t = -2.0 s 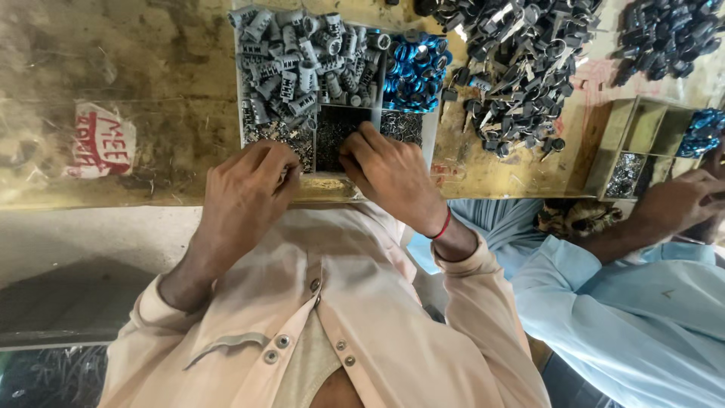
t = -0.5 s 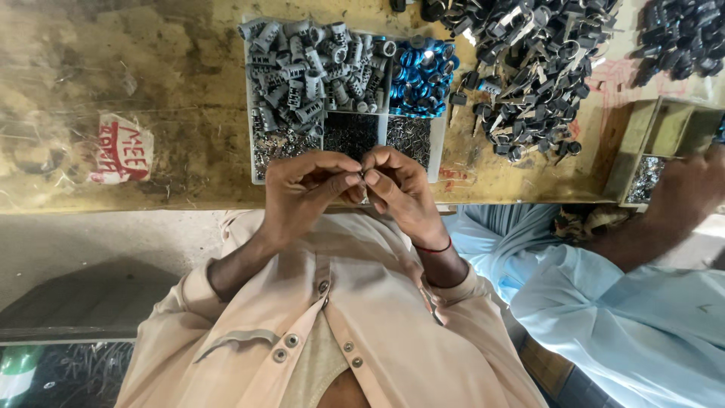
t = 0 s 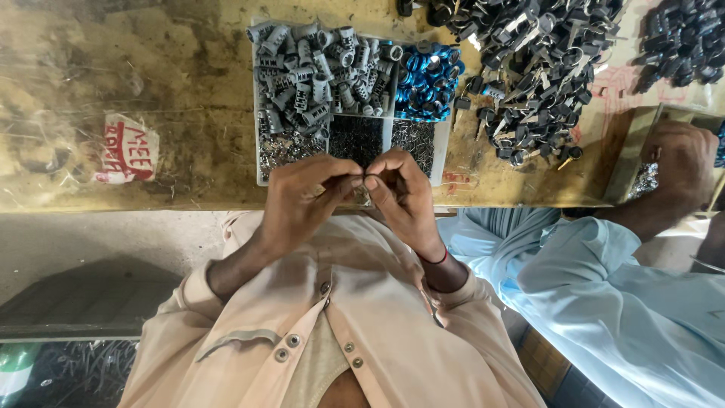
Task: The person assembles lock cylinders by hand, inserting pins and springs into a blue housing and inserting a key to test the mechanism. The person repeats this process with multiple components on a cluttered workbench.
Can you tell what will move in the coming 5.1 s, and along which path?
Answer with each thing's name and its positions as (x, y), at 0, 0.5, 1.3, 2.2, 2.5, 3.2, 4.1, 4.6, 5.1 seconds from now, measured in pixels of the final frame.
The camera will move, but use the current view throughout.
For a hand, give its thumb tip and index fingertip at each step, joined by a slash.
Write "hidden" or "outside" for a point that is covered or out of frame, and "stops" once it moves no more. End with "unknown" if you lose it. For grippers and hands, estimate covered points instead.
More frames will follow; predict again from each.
grey lock cylinder: hidden hidden hidden hidden hidden (388, 111) (388, 156) (397, 161) (389, 173)
left hand: (354, 181)/(354, 168) (358, 169)/(361, 165) (381, 148)/(383, 143) (367, 97)/(368, 94) (352, 115)/(352, 114) (377, 116)/(372, 118) (379, 155)/(375, 156) (396, 172)/(392, 161) (384, 176)/(383, 172)
right hand: (371, 180)/(374, 173) (376, 165)/(376, 154) (412, 145)/(412, 140) (370, 107)/(379, 91) (371, 106)/(377, 86) (376, 116)/(390, 93) (408, 158)/(391, 145) (397, 169)/(399, 152) (412, 95)/(413, 86)

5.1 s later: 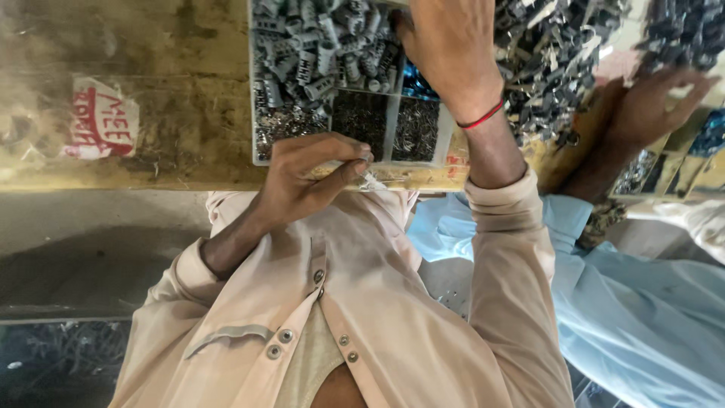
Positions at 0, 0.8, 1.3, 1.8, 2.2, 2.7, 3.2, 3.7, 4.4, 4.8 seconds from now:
grey lock cylinder: (367, 160) (360, 121) (367, 145) (357, 146) (361, 146) (354, 154) (337, 157) (328, 144) hidden hidden
blue metal cap: hidden (397, 117) (375, 140) (367, 147) (370, 146) (362, 154) (347, 157) (338, 143) hidden hidden
black-headed keys with blue-capped cylinder: (492, 41) (492, 41) (492, 41) (492, 41) (480, 82) (394, 144) (380, 139) (358, 149) hidden hidden
left hand: (359, 165)/(358, 159) (347, 143)/(360, 124) (353, 168)/(363, 152) (365, 153)/(367, 130) (363, 150)/(373, 128) (360, 164)/(361, 134) (344, 166)/(342, 139) (331, 153)/(331, 125) (274, 127)/(267, 117) (274, 142)/(264, 130)
right hand: (410, 24)/(413, 4) (396, 135)/(403, 98) (386, 146)/(390, 135) (460, 97)/(450, 94) (482, 86)/(496, 72) (392, 155)/(433, 147) (379, 151)/(421, 142) (324, 158)/(351, 115) (326, 126)/(333, 111) (328, 126)/(336, 119)

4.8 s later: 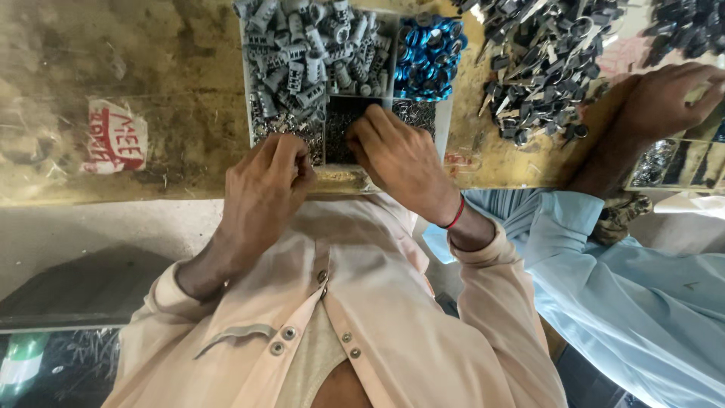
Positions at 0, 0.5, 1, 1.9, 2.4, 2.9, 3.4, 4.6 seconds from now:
left hand: (304, 163)/(296, 153) (350, 144)/(356, 132) (351, 141)/(358, 121) (345, 158)/(349, 148) (363, 150)/(367, 148) (355, 144)/(359, 137) (344, 165)/(347, 159) (353, 133)/(345, 134)
right hand: (353, 146)/(359, 139) (382, 138)/(373, 144) (369, 133)/(366, 132) (423, 129)/(425, 120) (382, 160)/(386, 150) (368, 153)/(381, 144) (361, 168)/(359, 151) (386, 131)/(364, 112)

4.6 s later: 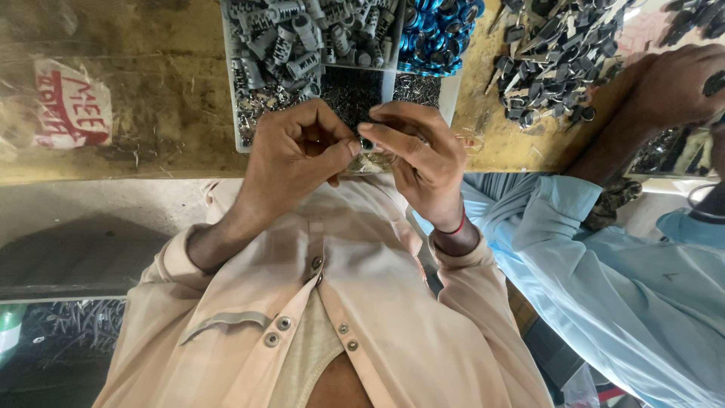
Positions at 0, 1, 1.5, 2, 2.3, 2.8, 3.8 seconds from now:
left hand: (353, 144)/(344, 145) (352, 143)/(342, 146) (345, 145)/(339, 148) (352, 149)/(344, 153) (351, 148)/(343, 155) (368, 153)/(363, 143) (374, 161)/(376, 141)
right hand: (387, 142)/(367, 127) (365, 154)/(376, 140) (364, 156)/(370, 137) (374, 156)/(379, 140) (372, 163)/(377, 145) (376, 154)/(386, 145) (436, 8)/outside

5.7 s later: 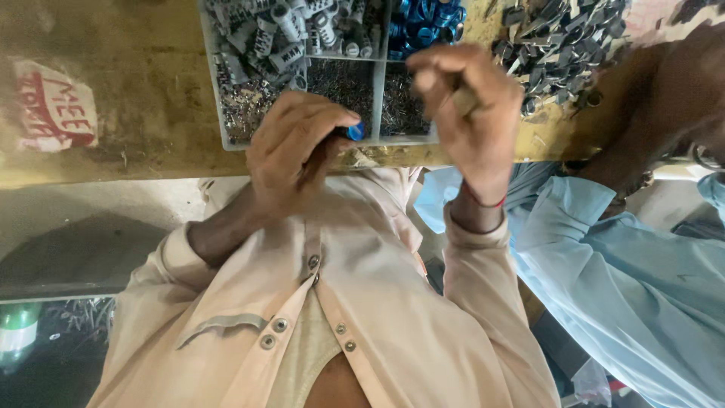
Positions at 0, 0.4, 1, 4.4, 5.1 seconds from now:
grey lock cylinder: (344, 131) (346, 131) (360, 128) (99, 54) (266, 115)
blue metal cap: (355, 131) (357, 131) (370, 129) (106, 43) (278, 111)
black-headed key: hidden hidden hidden outside (487, 2)
left hand: (356, 136)/(352, 115) (349, 138)/(353, 114) (364, 138)/(373, 113) (108, 55)/(71, 29) (267, 111)/(259, 92)
right hand: (436, 74)/(429, 58) outside (511, 19)/outside outside (516, 19)/outside

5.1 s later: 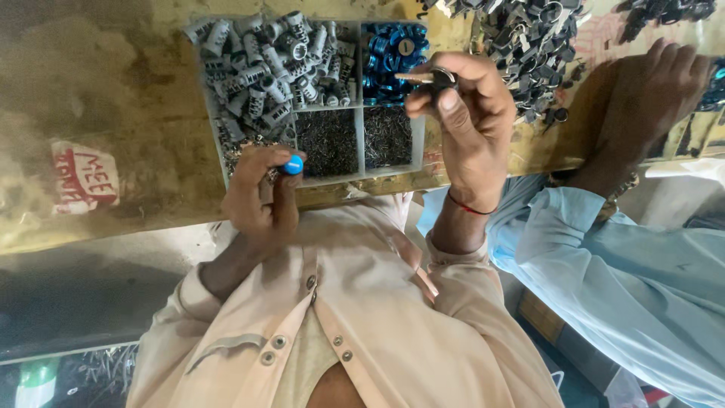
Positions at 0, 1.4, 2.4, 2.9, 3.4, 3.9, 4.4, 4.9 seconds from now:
grey lock cylinder: (285, 168) (313, 175) (313, 170) (301, 155) (292, 165) (306, 162) (306, 164) (321, 172)
blue metal cap: (293, 164) (323, 171) (324, 167) (314, 152) (304, 162) (318, 160) (317, 162) (333, 172)
left hand: (285, 164)/(280, 153) (317, 173)/(313, 162) (319, 170)/(314, 156) (309, 160)/(305, 139) (297, 168)/(292, 153) (309, 166)/(311, 148) (309, 171)/(310, 151) (324, 180)/(330, 159)
right hand: (454, 89)/(444, 67) (598, 63)/(670, 30) unknown

